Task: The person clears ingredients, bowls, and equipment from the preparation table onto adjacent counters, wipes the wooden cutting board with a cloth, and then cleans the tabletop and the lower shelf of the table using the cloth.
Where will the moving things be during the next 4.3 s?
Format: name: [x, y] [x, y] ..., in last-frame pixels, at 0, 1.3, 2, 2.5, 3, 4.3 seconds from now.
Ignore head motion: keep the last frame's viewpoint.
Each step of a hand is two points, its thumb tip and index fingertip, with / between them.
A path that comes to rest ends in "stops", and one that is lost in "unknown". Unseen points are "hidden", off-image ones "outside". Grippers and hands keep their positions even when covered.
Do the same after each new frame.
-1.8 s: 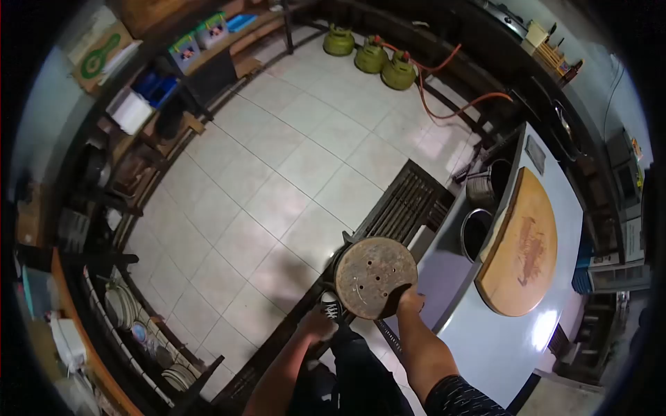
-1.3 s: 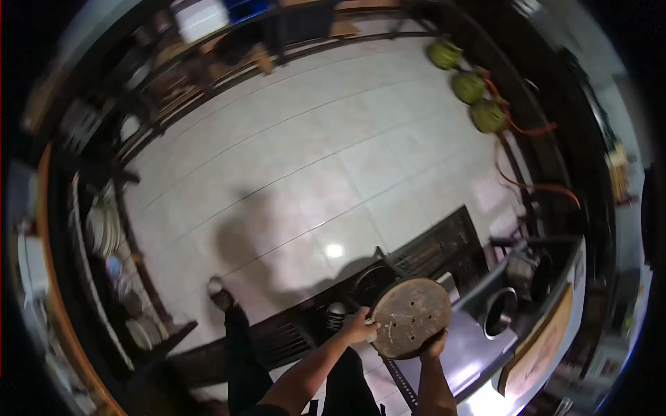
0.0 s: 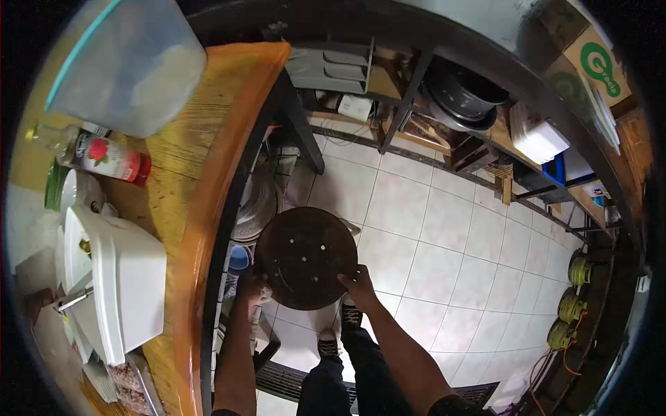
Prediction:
round brown stool: [306, 258] hidden hidden [396, 394] stops
beige wiping cloth: [261, 296] outside outside outside outside outside
left hand: [266, 277]/[266, 270] outside outside outside outside outside
right hand: [340, 277]/[349, 270] outside outside outside outside outside

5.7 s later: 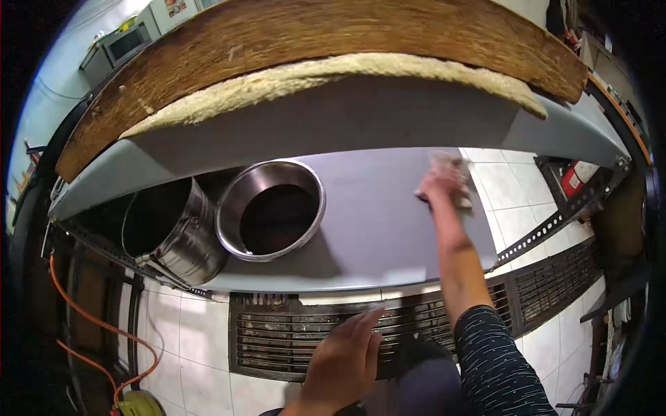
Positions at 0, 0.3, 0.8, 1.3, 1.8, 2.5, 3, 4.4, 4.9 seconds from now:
beige wiping cloth: [447, 179] [356, 191] [361, 229] [459, 244] [292, 330] [498, 288] [329, 356] [364, 408] hidden
left hand: [373, 339]/[378, 313] [409, 327]/[416, 300] [442, 326]/[448, 302] [449, 346]/[451, 321] [452, 348]/[456, 322] [460, 331]/[461, 307] [432, 345]/[431, 319] [331, 356]/[320, 339] unknown
right hand: [418, 175]/[425, 161] [344, 206]/[338, 190] [354, 235]/[356, 224] [428, 259]/[447, 240] [293, 333]/[286, 317] [500, 295]/[512, 288] [396, 342]/[382, 329] [337, 380]/[332, 383] unknown

